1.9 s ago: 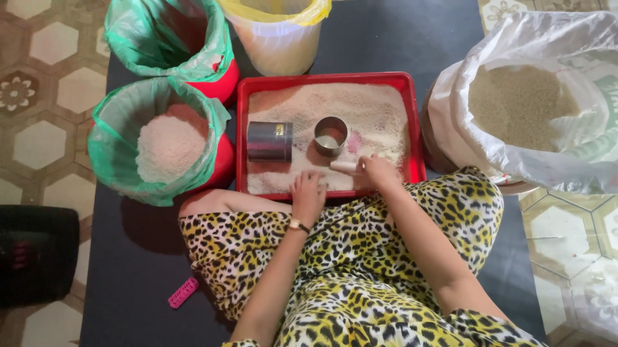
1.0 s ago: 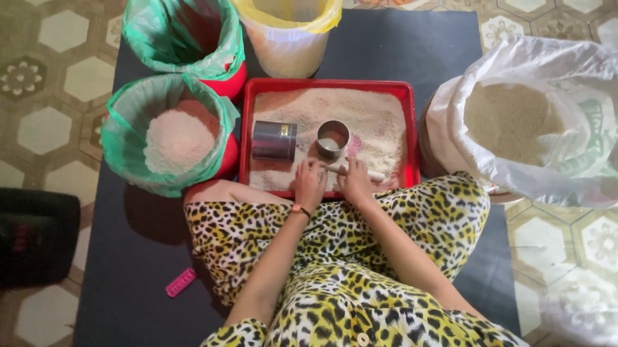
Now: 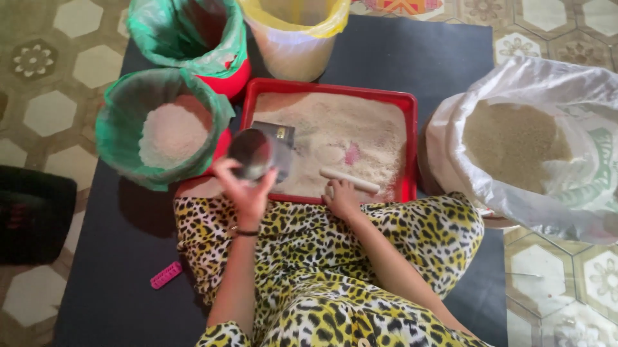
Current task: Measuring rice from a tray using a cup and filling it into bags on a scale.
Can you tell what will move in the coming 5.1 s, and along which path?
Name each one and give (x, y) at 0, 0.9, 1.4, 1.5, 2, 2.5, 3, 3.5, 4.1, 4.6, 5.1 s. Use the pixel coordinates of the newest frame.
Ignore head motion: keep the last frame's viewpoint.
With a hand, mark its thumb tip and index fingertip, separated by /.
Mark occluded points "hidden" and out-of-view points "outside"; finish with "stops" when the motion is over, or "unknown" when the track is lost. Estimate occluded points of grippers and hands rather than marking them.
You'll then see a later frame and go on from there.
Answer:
small shiny steel measuring cup: (253, 154) (149, 157) (119, 130) (122, 134) (275, 152) (369, 125) (383, 134) (357, 137) (353, 133) (326, 142) (326, 142)
large grey metal cup with yellow label: (278, 141) (278, 141) (278, 141) (278, 141) (278, 141) (271, 139) (275, 130) (315, 129) (295, 150) (289, 125) (308, 107)
left hand: (274, 168)/(239, 166) (160, 179)/(136, 130) (126, 157)/(94, 101) (127, 162)/(101, 115) (279, 172)/(279, 114) (300, 158)/(268, 121) (298, 148)/(272, 117) (335, 145)/(308, 118) (287, 147)/(273, 146) (312, 150)/(275, 116) (323, 139)/(317, 106)
right hand: (323, 196)/(329, 185) (323, 192)/(328, 179) (324, 190)/(329, 178) (324, 188)/(329, 177) (310, 175)/(316, 151) (365, 133)/(366, 136) (376, 143)/(377, 145) (361, 145)/(360, 151) (342, 150)/(342, 149) (340, 175)/(348, 167) (342, 176)/(347, 169)

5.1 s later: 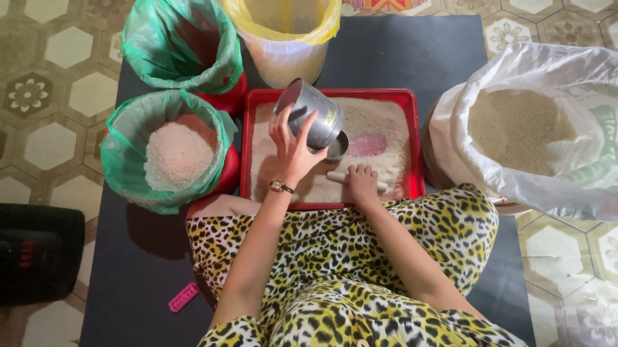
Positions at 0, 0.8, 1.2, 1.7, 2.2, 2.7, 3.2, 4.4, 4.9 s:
small shiny steel measuring cup: (335, 147) (335, 147) (335, 147) (332, 145) (326, 167) (203, 195) (135, 227) (138, 158) (320, 155)
large grey metal cup with yellow label: (309, 114) (271, 154) (269, 157) (269, 162) stops
white leveling tube: (356, 181) (335, 127) (344, 163) (326, 179) (332, 181) (339, 183) (343, 180) stops
left hand: (326, 144)/(317, 112) (297, 171)/(264, 144) (298, 169)/(276, 147) (314, 173)/(314, 164) (341, 187)/(314, 149) (249, 186)/(176, 186) (178, 221)/(102, 222) (139, 183)/(110, 142) (321, 174)/(321, 124)
right hand: (347, 178)/(351, 171) (329, 133)/(330, 127) (342, 170)/(335, 160) (343, 163)/(344, 157) (333, 187)/(339, 179) (338, 197)/(344, 182) (333, 201)/(336, 183) (336, 192)/(339, 180) (319, 171)/(320, 163)

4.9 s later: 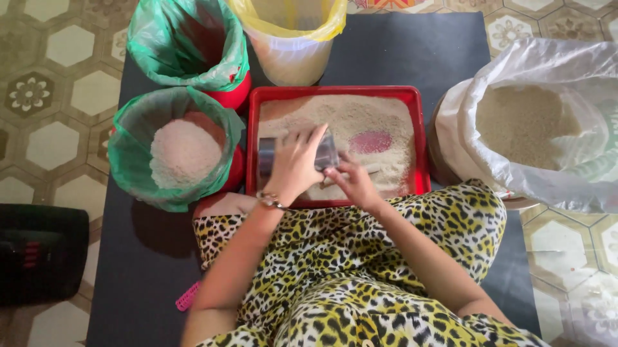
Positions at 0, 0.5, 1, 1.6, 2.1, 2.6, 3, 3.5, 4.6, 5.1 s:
small shiny steel measuring cup: (323, 152) (345, 122) (370, 134) (379, 128) (331, 146) stops
large grey metal cup with yellow label: (270, 157) (286, 155) (306, 135) (301, 152) (292, 146) (313, 114) (307, 111) (274, 158) (279, 160) (279, 160)
left hand: (323, 172)/(323, 123) (312, 171)/(279, 143) (332, 142)/(300, 123) (291, 145)/(281, 147) (302, 154)/(267, 141) (328, 140)/(315, 109) (323, 136)/(311, 108) (299, 168)/(275, 148) (327, 160)/(327, 148) (339, 160)/(327, 158)
right hand: (321, 169)/(323, 161) (347, 139)/(346, 141) (372, 142)/(371, 146) (373, 140)/(375, 142) (337, 164)/(337, 150) (346, 181)/(347, 173) (344, 181)/(346, 172) (337, 183)/(339, 176) (348, 166)/(345, 154) (349, 176)/(352, 151)

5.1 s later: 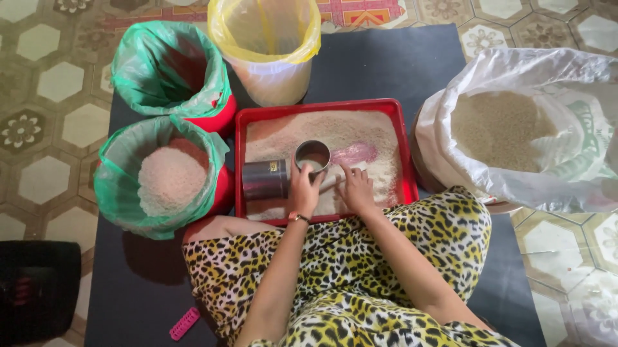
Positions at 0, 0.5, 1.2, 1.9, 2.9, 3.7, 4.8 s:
small shiny steel measuring cup: (312, 159) (255, 201) (124, 239) (92, 208) (181, 164) (333, 168) (342, 120)
left hand: (325, 173)/(313, 172) (277, 202)/(230, 193) (158, 227)/(98, 218) (112, 228)/(72, 167) (190, 188)/(175, 126) (330, 187)/(324, 147) (295, 185)/(262, 160)
right hand: (338, 186)/(340, 162) (335, 190)/(339, 165) (335, 189)/(340, 169) (338, 192)/(341, 172) (337, 187)/(340, 171) (331, 180)/(333, 185) (348, 136)/(346, 137)

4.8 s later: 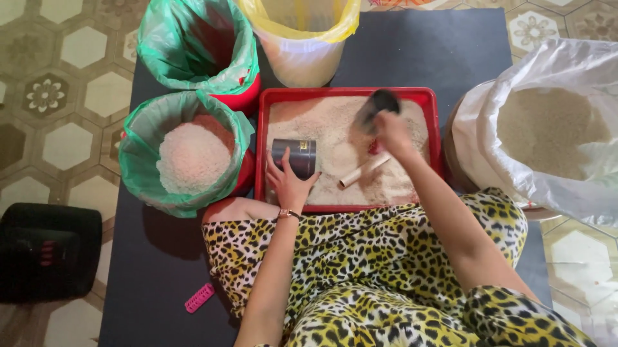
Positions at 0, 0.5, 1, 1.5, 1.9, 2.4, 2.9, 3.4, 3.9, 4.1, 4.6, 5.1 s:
small shiny steel measuring cup: (377, 111) (373, 134) (382, 140) (388, 137) (382, 138) (404, 133) (353, 144) stops
large grey metal cup with yellow label: (294, 158) (291, 156) (293, 132) (310, 128) (332, 133) (316, 144) (306, 151) (320, 115) (324, 101) (306, 129) (288, 155) (287, 155)
white leveling tube: (365, 170) (365, 170) (365, 170) (365, 170) (365, 170) (365, 170) (365, 170) (368, 175) (368, 175) (360, 179) (364, 130) (365, 167)
left hand: (319, 176)/(288, 147) (318, 173)/(287, 147) (317, 149)/(291, 123) (332, 143)/(306, 117) (356, 139)/(324, 121) (312, 143)/(293, 143) (300, 153)/(283, 153) (342, 141)/(320, 110) (342, 134)/(342, 112) (322, 151)/(310, 126) (315, 167)/(290, 144) (313, 164)/(288, 145)
right hand: (378, 127)/(375, 128) (378, 136)/(380, 142) (378, 144)/(378, 151) (393, 139)/(390, 140) (387, 139)/(383, 140) (388, 143)/(390, 144) (355, 164)/(353, 151) (360, 171)/(362, 165) (360, 171)/(358, 168) (352, 176)/(352, 173) (345, 127)/(351, 124) (355, 172)/(353, 154)

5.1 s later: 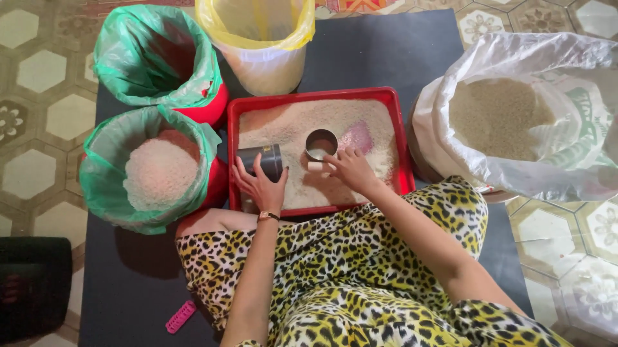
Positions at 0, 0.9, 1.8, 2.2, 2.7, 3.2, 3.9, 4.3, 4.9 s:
small shiny steel measuring cup: (321, 147) (300, 172) (117, 224) (137, 206) (104, 190) (285, 166) (336, 138) (366, 124) (337, 151)
large grey metal cup with yellow label: (259, 163) (262, 167) (262, 167) (262, 167) (262, 167) (263, 165) (264, 163) (264, 159) (296, 143)
white leveling tube: (334, 168) (334, 180) hidden hidden hidden (350, 187) stops
left hand: (287, 170)/(260, 152) (323, 186)/(281, 159) (153, 231)/(81, 211) (148, 235)/(111, 179) (104, 225)/(84, 162) (291, 190)/(281, 135) (295, 170)/(255, 151) (291, 167)/(254, 148) (316, 154)/(282, 132)
right hand: (330, 174)/(326, 157) (320, 177)/(324, 161) (329, 178)/(330, 161) (328, 181)/(329, 165) (328, 182)/(330, 168) (320, 179)/(313, 160) (332, 151)/(335, 153) (369, 131)/(367, 133) (348, 154)/(350, 148)

